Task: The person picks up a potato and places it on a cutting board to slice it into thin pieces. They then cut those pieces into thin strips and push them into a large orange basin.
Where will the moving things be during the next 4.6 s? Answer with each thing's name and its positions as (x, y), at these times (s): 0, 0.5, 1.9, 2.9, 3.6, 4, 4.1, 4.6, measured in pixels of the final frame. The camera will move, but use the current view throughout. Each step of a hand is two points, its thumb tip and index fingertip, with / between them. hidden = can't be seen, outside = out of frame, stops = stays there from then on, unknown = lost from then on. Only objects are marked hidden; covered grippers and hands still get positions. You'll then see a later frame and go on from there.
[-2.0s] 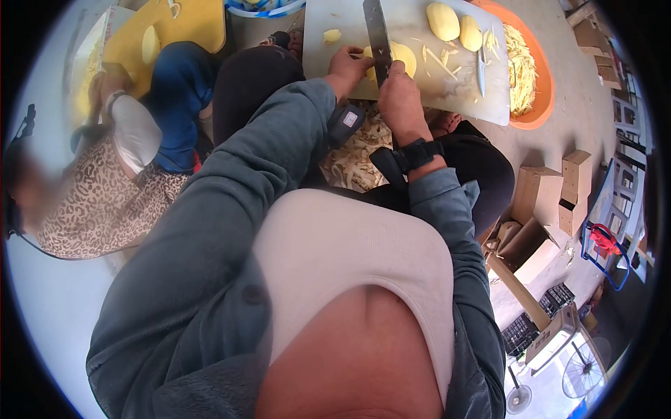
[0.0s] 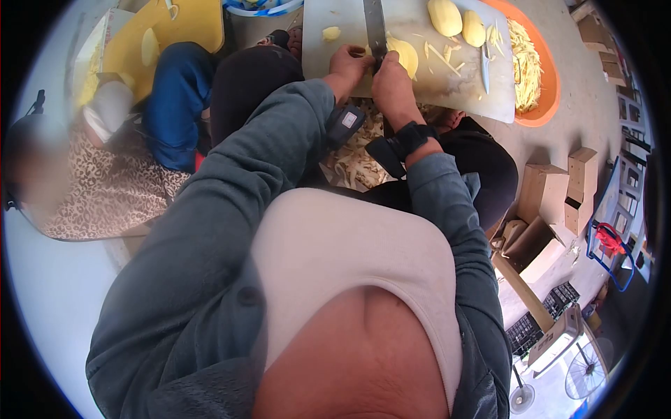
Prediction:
steel cleaver: (375, 29) (372, 28) (428, 41) (484, 65) (485, 70) (457, 49) (445, 44) (429, 53)
left hand: (373, 58)/(360, 50) (373, 56)/(362, 51) (376, 63)/(363, 51) (415, 78)/(419, 55) (409, 78)/(418, 57) (408, 74)/(419, 52) (409, 72)/(418, 48) (399, 75)/(411, 61)
right hand: (382, 71)/(386, 65) (379, 70)/(383, 63) (434, 70)/(442, 60) (488, 84)/(488, 74) (489, 86)/(491, 75) (461, 84)/(466, 79) (449, 84)/(453, 79) (433, 94)/(438, 85)

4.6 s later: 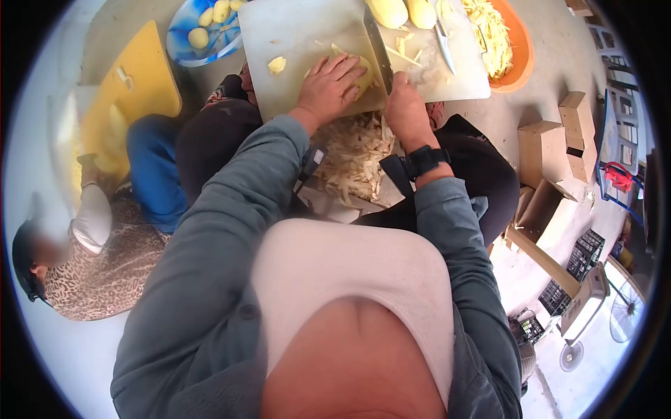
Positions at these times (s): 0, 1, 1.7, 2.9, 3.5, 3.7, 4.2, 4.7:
steel cleaver: (379, 54) (366, 47) (359, 47) (353, 44) (354, 40) (353, 41) (350, 43) (356, 41)
right hand: (395, 96)/(397, 85) (391, 91)/(391, 73) (393, 89)/(386, 70) (388, 83)/(385, 71) stops

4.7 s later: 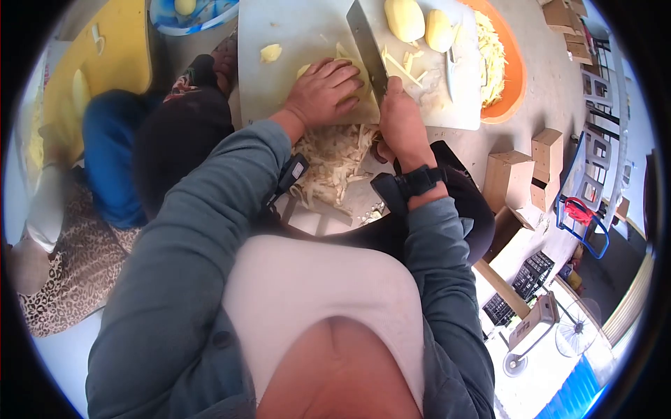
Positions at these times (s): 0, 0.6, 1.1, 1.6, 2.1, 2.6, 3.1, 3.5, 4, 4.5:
steel cleaver: (368, 49) (359, 50) (357, 49) (356, 49) (353, 49) (353, 48) (356, 50) (352, 49) (361, 49) (368, 51)
left hand: (353, 98)/(360, 83) (352, 97)/(362, 81) (352, 97)/(362, 81) (354, 98)/(360, 82) (350, 90)/(359, 80) (349, 90)/(358, 81) (349, 89)/(358, 78) (348, 89)/(358, 78) stops

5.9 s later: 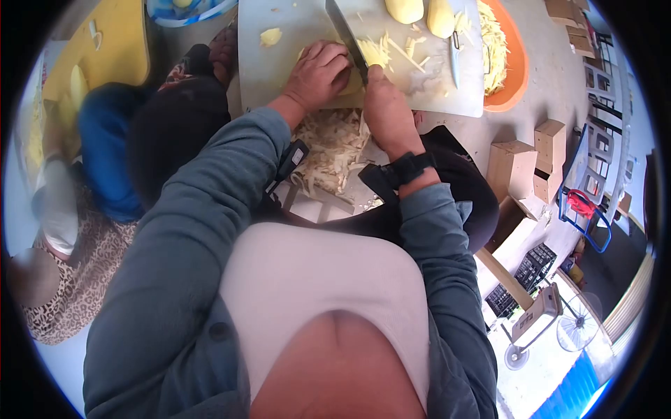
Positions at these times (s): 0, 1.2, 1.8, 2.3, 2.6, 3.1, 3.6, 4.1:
steel cleaver: (347, 39) (345, 36) (344, 39) (325, 36) (330, 38) (335, 35) (342, 31) (359, 32)
left hand: (344, 71)/(349, 61) (345, 72)/(348, 62) (337, 83)/(343, 63) stops
right hand: (374, 94)/(375, 81) (370, 94)/(373, 79) (370, 93)/(371, 78) (365, 107)/(359, 68) (363, 109)/(359, 71) (365, 101)/(363, 79) (364, 88)/(366, 71) (370, 81)/(374, 68)

